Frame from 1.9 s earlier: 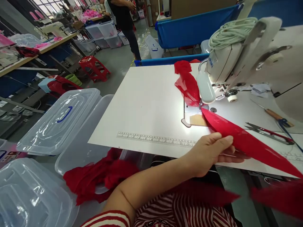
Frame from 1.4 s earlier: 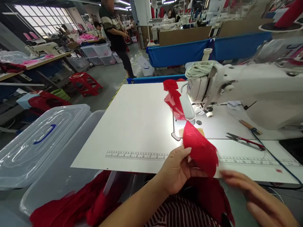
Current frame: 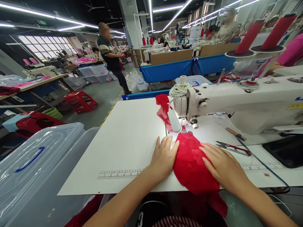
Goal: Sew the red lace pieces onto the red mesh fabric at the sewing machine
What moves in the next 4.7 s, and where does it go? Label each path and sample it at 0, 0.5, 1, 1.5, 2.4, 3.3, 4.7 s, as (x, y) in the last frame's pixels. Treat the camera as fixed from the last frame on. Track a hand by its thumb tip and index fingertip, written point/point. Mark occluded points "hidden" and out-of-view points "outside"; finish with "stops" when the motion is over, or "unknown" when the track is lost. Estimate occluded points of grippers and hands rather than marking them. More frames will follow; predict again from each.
left hand: (170, 152)/(178, 143) (184, 147)/(189, 148) (185, 146)/(180, 144) (182, 148)/(181, 147) (179, 146)/(181, 140) (180, 145)/(181, 137) (179, 144)/(179, 138)
right hand: (205, 155)/(198, 146) (206, 144)/(205, 148) (188, 157)/(185, 162) (188, 143)/(183, 144) (192, 145)/(181, 140) (191, 141)/(181, 137) (188, 139)/(181, 136)

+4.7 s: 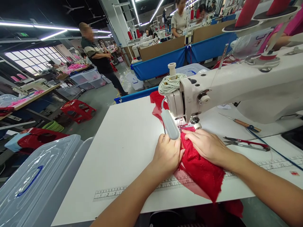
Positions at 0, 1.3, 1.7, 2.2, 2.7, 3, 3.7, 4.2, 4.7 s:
red lace and mesh piece: (198, 164) (199, 161) (199, 158) (199, 155) (198, 156) (198, 156) (198, 157) (197, 157) (196, 159)
left hand: (182, 148)/(181, 140) (195, 164)/(185, 143) (192, 157)/(183, 140) (196, 163)/(185, 147) (188, 153)/(184, 148) (187, 153)/(183, 151) (187, 153)/(183, 151) (190, 156)/(184, 151) (194, 161)/(184, 155)
right hand: (191, 140)/(183, 137) (201, 143)/(190, 145) (199, 139)/(187, 140) (195, 137)/(186, 138) (196, 138)/(187, 140) (197, 139)/(187, 140) (191, 138)/(186, 139) (197, 145)/(189, 149) (194, 146)/(189, 151)

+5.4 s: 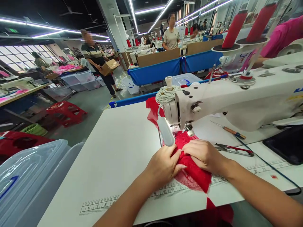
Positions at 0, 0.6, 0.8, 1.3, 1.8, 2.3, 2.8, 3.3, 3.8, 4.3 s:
red lace and mesh piece: (190, 163) (191, 163) (190, 162) (190, 161) (189, 159) (188, 158) (188, 159) (186, 154) (187, 154) (183, 153)
left hand: (188, 167)/(181, 154) (193, 177)/(183, 151) (194, 177)/(183, 151) (190, 171)/(182, 148) (187, 164)/(179, 144) (187, 165)/(180, 149) (191, 171)/(180, 148) (187, 164)/(178, 144) (184, 160)/(177, 143) unknown
right hand: (192, 151)/(185, 158) (194, 149)/(185, 151) (194, 150)/(185, 151) (193, 148)/(183, 148) (193, 145)/(186, 150) (195, 149)/(183, 151) (193, 147)/(184, 148) (192, 143)/(183, 145) (193, 142)/(182, 143) (193, 142)/(181, 142)

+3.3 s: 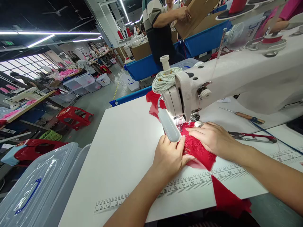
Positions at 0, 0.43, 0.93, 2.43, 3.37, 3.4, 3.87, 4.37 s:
red lace and mesh piece: (194, 147) (195, 146) (190, 146) (191, 143) (192, 130) (192, 130) (192, 132) (193, 144)
right hand: (200, 134)/(190, 137) (200, 133)/(189, 135) (201, 133)/(187, 135) (206, 144)/(201, 149) (200, 127)/(197, 124) (199, 126)/(197, 123) (198, 125)/(196, 123) (203, 140)/(191, 144)

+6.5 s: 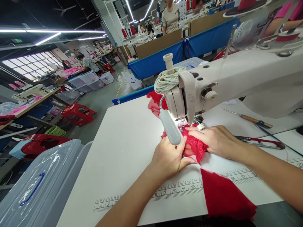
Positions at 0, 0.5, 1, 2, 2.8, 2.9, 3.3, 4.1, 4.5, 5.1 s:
red lace and mesh piece: (192, 145) (194, 146) (194, 146) (194, 146) (192, 134) stops
left hand: (198, 163)/(186, 137) (200, 167)/(186, 139) (199, 167)/(187, 140) (201, 164)/(188, 143) (174, 137)/(181, 138) (177, 140)/(183, 139) (183, 140)/(182, 143) (177, 137)/(183, 140) (183, 143)/(183, 143) (178, 137)/(181, 143)

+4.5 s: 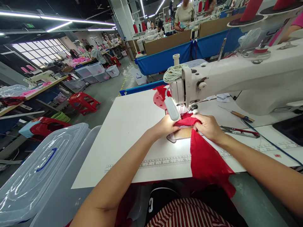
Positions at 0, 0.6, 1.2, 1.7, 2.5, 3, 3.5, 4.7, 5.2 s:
red lace and mesh piece: (187, 121) (187, 122) (187, 120) (186, 126) (187, 128) (188, 128) (186, 128) (187, 127) (185, 125)
left hand: (179, 128)/(179, 127) (176, 123)/(178, 127) (181, 125)/(179, 126) (178, 128)/(180, 130) (193, 144)/(183, 127) (192, 147)/(183, 128) (191, 143)/(182, 125) (190, 144)/(182, 125) (194, 149)/(184, 128)
right hand: (195, 122)/(190, 125) (193, 123)/(193, 128) (192, 121)/(191, 126) (196, 129)/(193, 135) (199, 128)/(186, 127) (199, 129)/(189, 129) (196, 128)/(189, 129) (201, 127)/(191, 129) (197, 126)/(192, 131)

